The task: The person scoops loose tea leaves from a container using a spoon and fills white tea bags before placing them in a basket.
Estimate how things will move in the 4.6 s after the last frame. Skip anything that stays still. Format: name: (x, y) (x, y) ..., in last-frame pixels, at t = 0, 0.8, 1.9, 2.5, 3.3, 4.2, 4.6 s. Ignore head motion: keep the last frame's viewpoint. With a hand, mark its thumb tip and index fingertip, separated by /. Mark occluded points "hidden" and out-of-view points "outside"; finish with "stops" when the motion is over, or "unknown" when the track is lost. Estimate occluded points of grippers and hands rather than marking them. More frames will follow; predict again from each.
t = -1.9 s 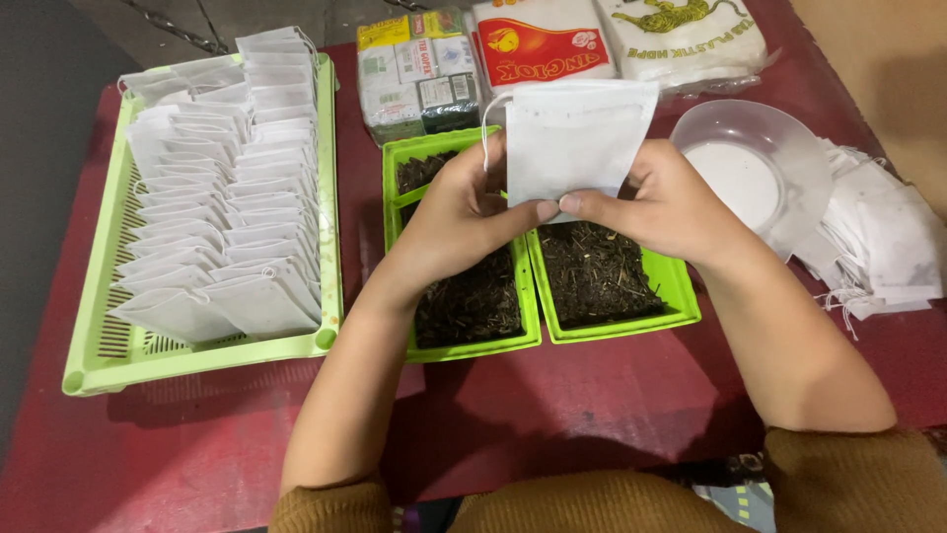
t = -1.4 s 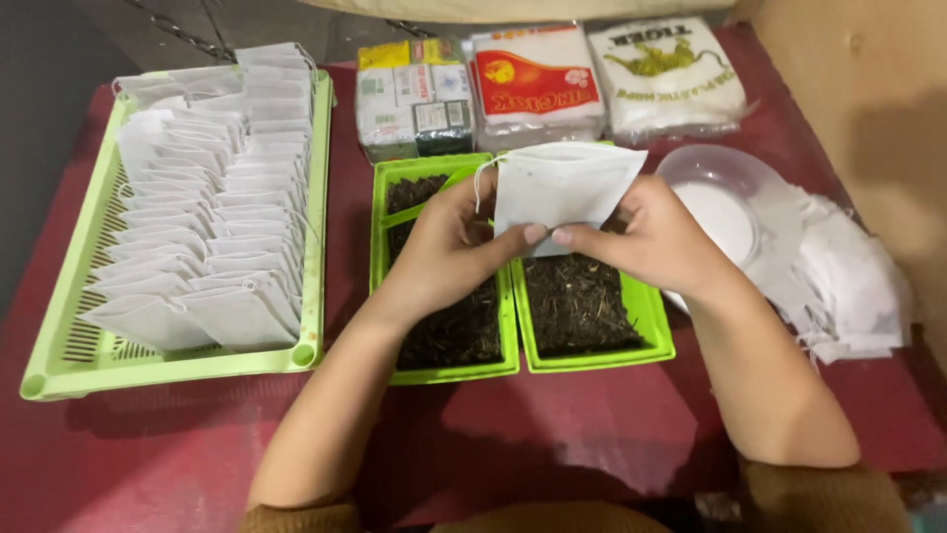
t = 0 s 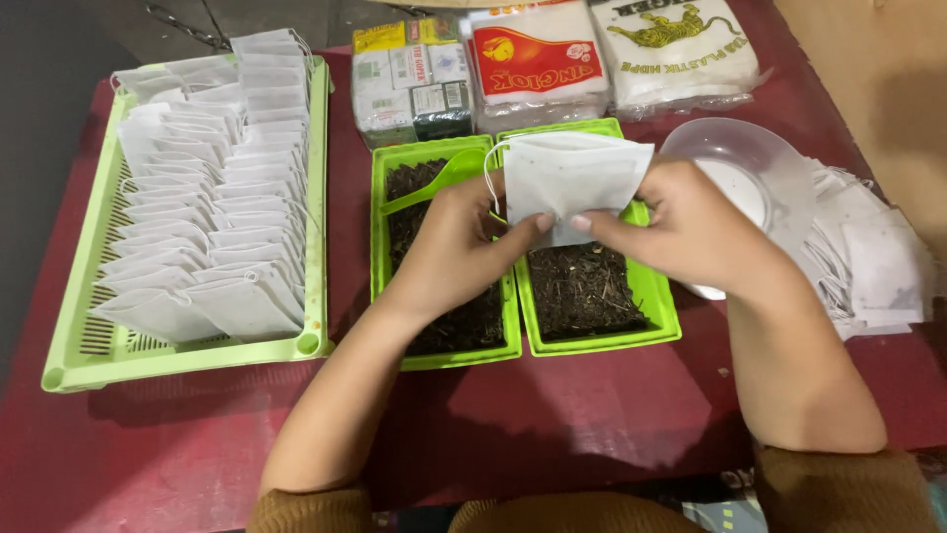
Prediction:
filled white tea bag: (570, 185) (733, 142) (738, 144) (741, 146) (736, 148) (728, 151) (741, 150)
left hand: (546, 216)/(545, 201) (713, 159)/(723, 131) (707, 147)/(722, 94) (700, 151)/(718, 110) (700, 154)/(721, 109) (710, 119)/(714, 107) (735, 111)/(731, 108)
right hand: (588, 225)/(552, 187) (735, 171)/(732, 123) (782, 126)/(788, 106) (816, 110)/(812, 101) (807, 126)/(803, 128) (793, 128)/(782, 122) (784, 129)/(793, 129)

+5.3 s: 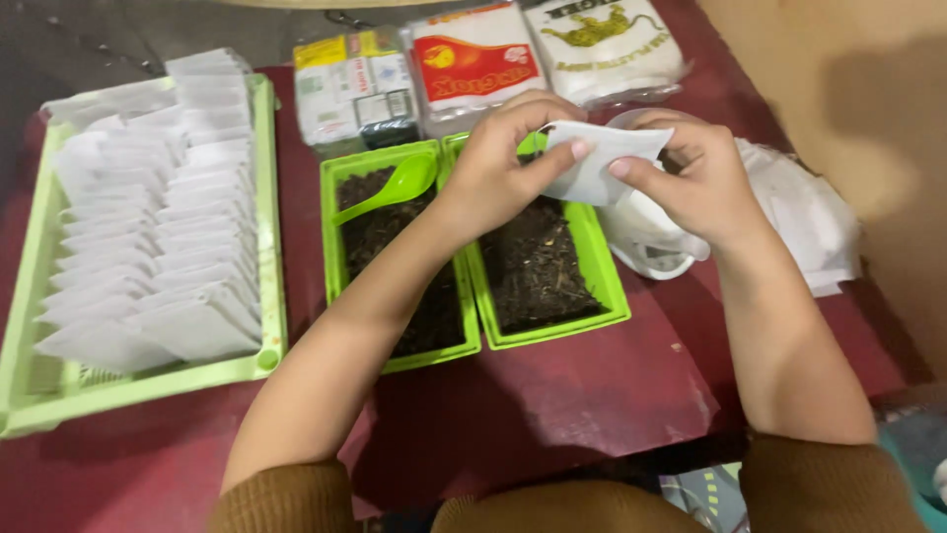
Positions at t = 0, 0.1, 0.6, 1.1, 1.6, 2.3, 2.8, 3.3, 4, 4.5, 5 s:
filled white tea bag: (596, 163) (565, 177) (426, 215) (294, 265) (164, 299) outside (51, 204) (78, 181) (77, 186) hidden hidden
empty white tea bag: hidden hidden hidden hidden hidden hidden hidden hidden hidden (820, 256) (816, 232)
left hand: (585, 145)/(585, 131) (553, 202)/(559, 143) (421, 235)/(418, 185) (233, 254)/(226, 247) (95, 266)/(83, 268) outside outside/(7, 183) (19, 184)/(32, 151) (61, 150)/(48, 105) (535, 144)/(564, 105) (729, 223)/(743, 207)
right hand: (612, 166)/(617, 142) (579, 180)/(593, 167) (446, 188)/(448, 176) (296, 219)/(292, 211) (186, 256)/(177, 238) outside (49, 169)/(59, 168) (91, 123)/(95, 129) (633, 81)/(614, 65) (810, 226)/(806, 223) (820, 202)/(811, 203)

